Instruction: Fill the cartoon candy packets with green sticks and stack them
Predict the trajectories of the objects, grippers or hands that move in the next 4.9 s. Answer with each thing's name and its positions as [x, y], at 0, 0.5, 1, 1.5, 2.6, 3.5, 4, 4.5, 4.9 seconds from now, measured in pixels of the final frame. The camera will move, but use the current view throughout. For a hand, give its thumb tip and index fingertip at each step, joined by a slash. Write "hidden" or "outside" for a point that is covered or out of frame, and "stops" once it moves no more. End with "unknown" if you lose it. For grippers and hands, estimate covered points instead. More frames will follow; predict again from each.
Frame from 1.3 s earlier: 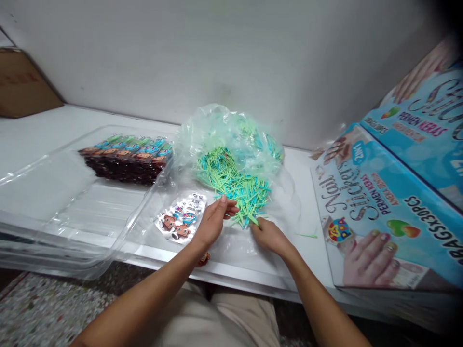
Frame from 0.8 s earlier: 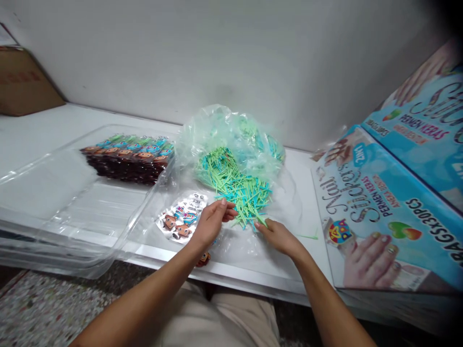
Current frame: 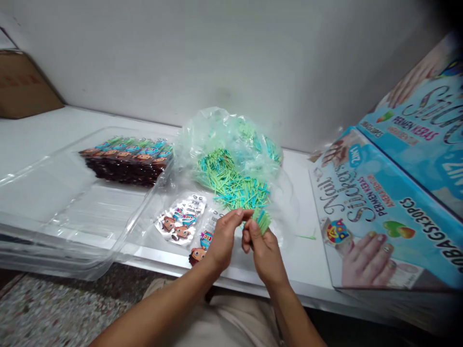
bunch of green and blue sticks: [258, 222] [251, 234] [249, 238] [250, 240] [250, 242] [250, 244] [247, 242] [248, 238] [233, 270]
left hand: [242, 209]/[252, 215] [242, 230]/[241, 237] [244, 236]/[242, 235] [247, 236]/[246, 235] [247, 239]/[243, 235] [247, 242]/[248, 242] [246, 240]/[252, 241] [248, 200]/[246, 203] [256, 226]/[261, 222]
right hand: [250, 224]/[242, 235] [242, 237]/[238, 248] [240, 244]/[237, 256] [241, 245]/[244, 262] [241, 245]/[245, 269] [238, 247]/[243, 270] [240, 244]/[243, 259] [246, 244]/[242, 255] [224, 272]/[215, 274]

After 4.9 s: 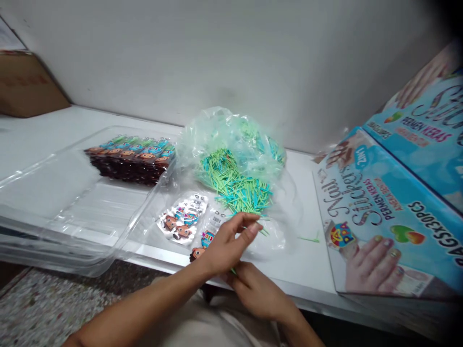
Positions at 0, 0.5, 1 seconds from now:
bunch of green and blue sticks: [234, 271] [225, 208] [232, 216]
left hand: [258, 227]/[263, 223] [203, 214]/[203, 211] [224, 231]/[225, 238]
right hand: [225, 272]/[215, 275] [226, 214]/[229, 219] [230, 224]/[232, 232]

